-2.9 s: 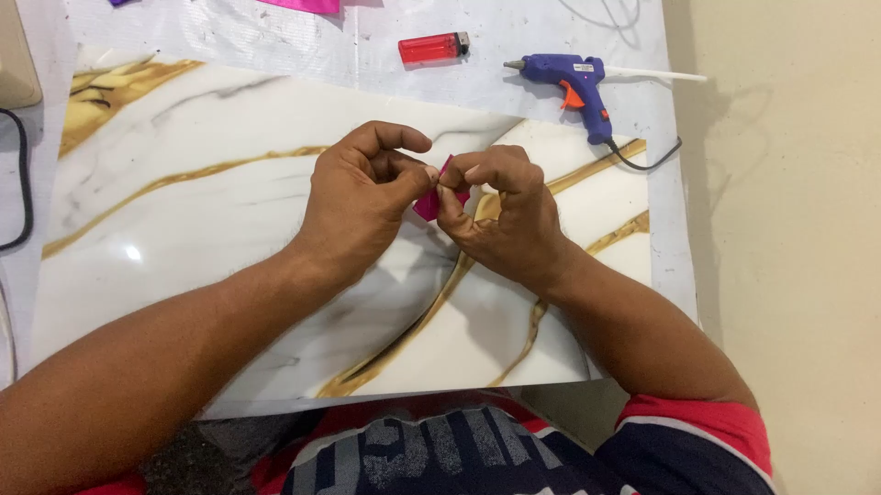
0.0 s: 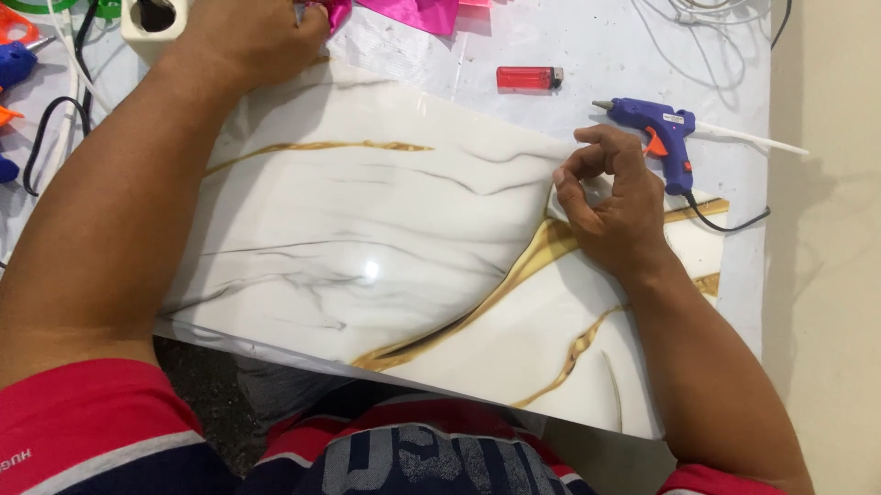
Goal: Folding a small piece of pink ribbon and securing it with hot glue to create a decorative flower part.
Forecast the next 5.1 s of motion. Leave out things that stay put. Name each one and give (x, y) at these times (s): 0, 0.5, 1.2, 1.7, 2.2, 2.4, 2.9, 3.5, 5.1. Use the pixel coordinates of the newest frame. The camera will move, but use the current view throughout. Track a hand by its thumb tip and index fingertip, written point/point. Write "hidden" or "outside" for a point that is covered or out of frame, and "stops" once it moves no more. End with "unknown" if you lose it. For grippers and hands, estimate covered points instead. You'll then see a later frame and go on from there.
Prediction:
right hand: (565, 173)/(581, 139) (560, 176)/(579, 138) (559, 177)/(575, 141) (558, 178)/(574, 142) (557, 177)/(571, 140) (557, 175)/(570, 138) (555, 176)/(568, 139) (555, 173)/(561, 145) (559, 206)/(571, 210)

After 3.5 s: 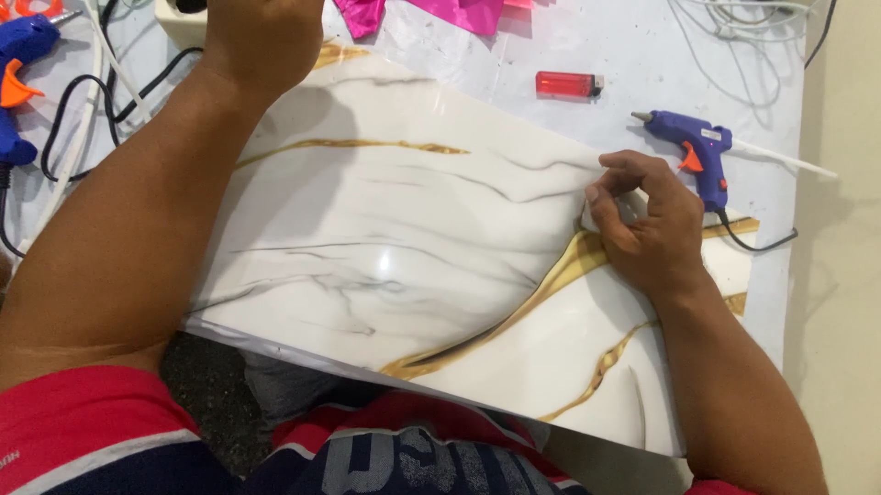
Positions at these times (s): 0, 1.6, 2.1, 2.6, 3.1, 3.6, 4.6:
small folded pink satin ribbon piece: (359, 15) hidden hidden (449, 60) (547, 178) (536, 163) (544, 171)
right hand: (596, 188)/(606, 160) (605, 224)/(613, 227) (685, 186)/(689, 212) outside outside (555, 182)/(587, 158) (539, 191)/(542, 180)

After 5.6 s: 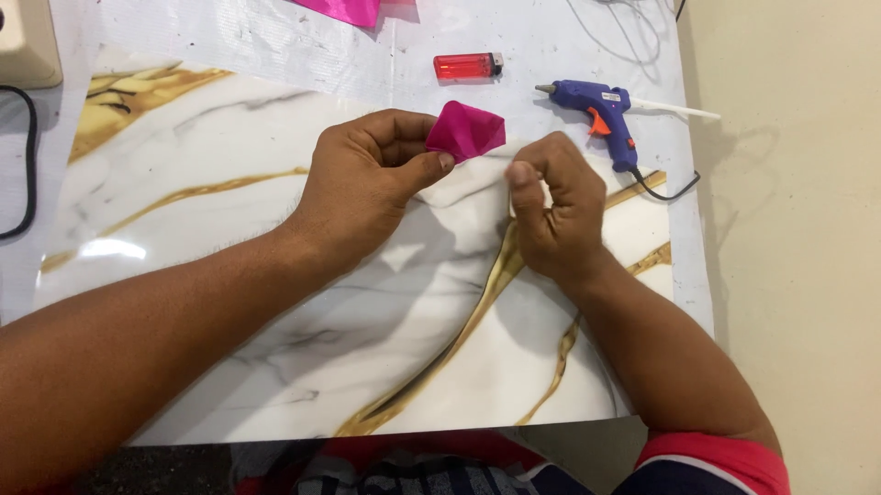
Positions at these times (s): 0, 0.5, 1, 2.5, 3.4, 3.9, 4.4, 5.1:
small folded pink satin ribbon piece: (465, 132) (474, 140) (460, 122) (442, 175) (470, 194) (455, 183) (452, 180) (229, 11)
left hand: (450, 160)/(454, 135) (455, 169)/(462, 147) (446, 146)/(444, 132) (462, 177)/(469, 183) (469, 170)/(475, 179) (451, 155)/(451, 166) (449, 148)/(451, 159) unknown
right hand: (521, 165)/(518, 186) (472, 174)/(478, 162) (509, 158)/(511, 162) (467, 185)/(466, 188) (499, 176)/(497, 187) (511, 160)/(506, 187) (499, 165)/(497, 174) (485, 178)/(483, 186)

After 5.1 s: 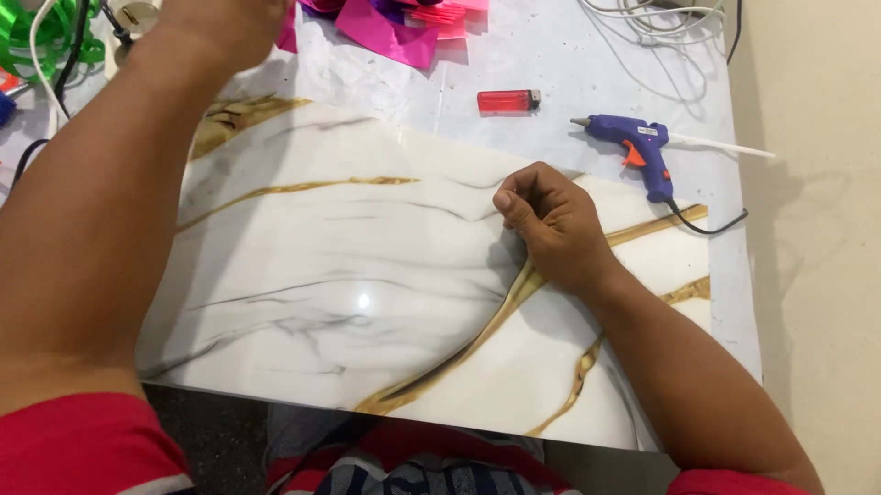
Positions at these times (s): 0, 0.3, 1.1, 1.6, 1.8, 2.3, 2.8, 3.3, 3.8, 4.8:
small folded pink satin ribbon piece: (307, 51) (276, 24) (263, 29) stops
right hand: (501, 190)/(501, 199) (500, 193)/(499, 200) (520, 175)/(512, 204) (543, 160)/(508, 185) (551, 159)/(504, 176) (557, 168)/(498, 174) (571, 168)/(503, 171) (568, 171)/(499, 166) (518, 187)/(510, 163) (502, 198)/(508, 167)

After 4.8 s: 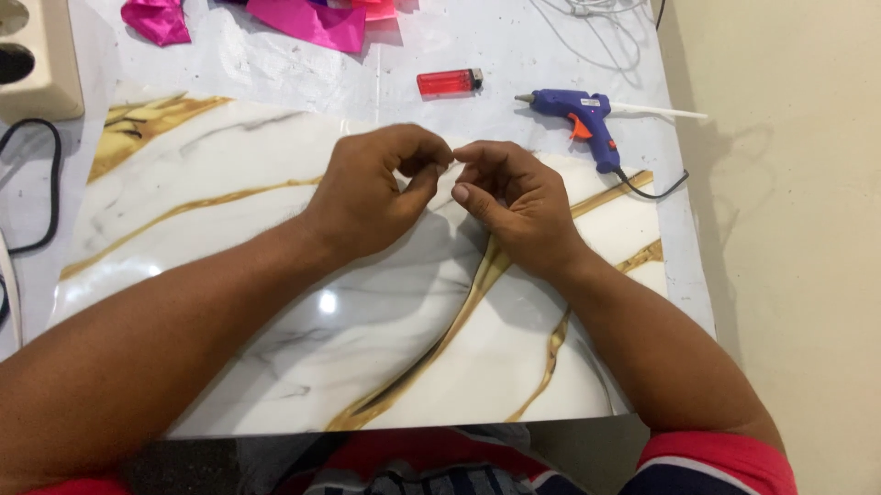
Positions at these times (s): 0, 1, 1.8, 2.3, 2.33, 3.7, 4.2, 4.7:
left hand: (430, 163)/(449, 159) (452, 173)/(454, 163) (448, 181)/(453, 171) (454, 176)/(454, 171) (454, 177)/(454, 171) (454, 178)/(460, 177) stops
right hand: (459, 186)/(461, 153) (462, 187)/(468, 167) (460, 194)/(475, 189) (461, 190)/(477, 190) (461, 189)/(476, 190) (461, 194)/(472, 188) (458, 198)/(465, 193) (474, 190)/(479, 179)

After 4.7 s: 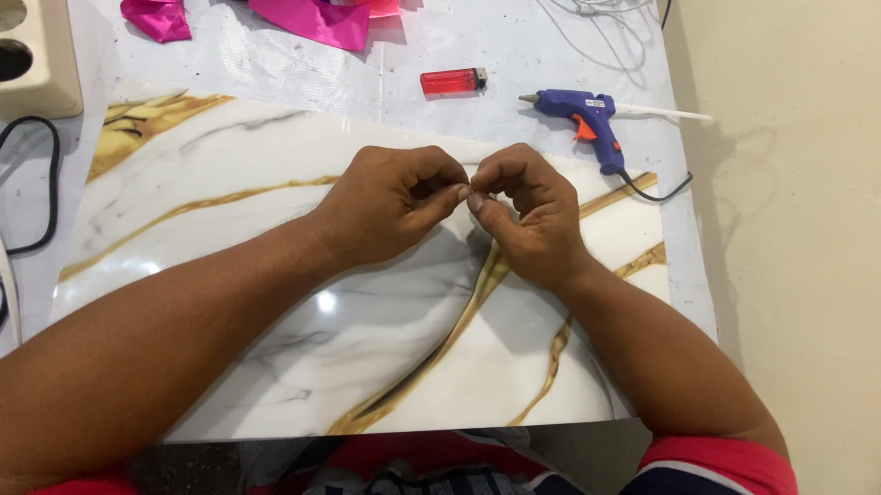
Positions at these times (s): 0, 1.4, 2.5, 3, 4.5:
left hand: (456, 186)/(461, 186) (468, 223)/(510, 222) outside (439, 130)/(454, 120) (466, 216)/(469, 200)
right hand: (478, 194)/(482, 183) (475, 208)/(473, 207) (474, 213)/(451, 213) (457, 210)/(445, 202) (469, 226)/(481, 218)

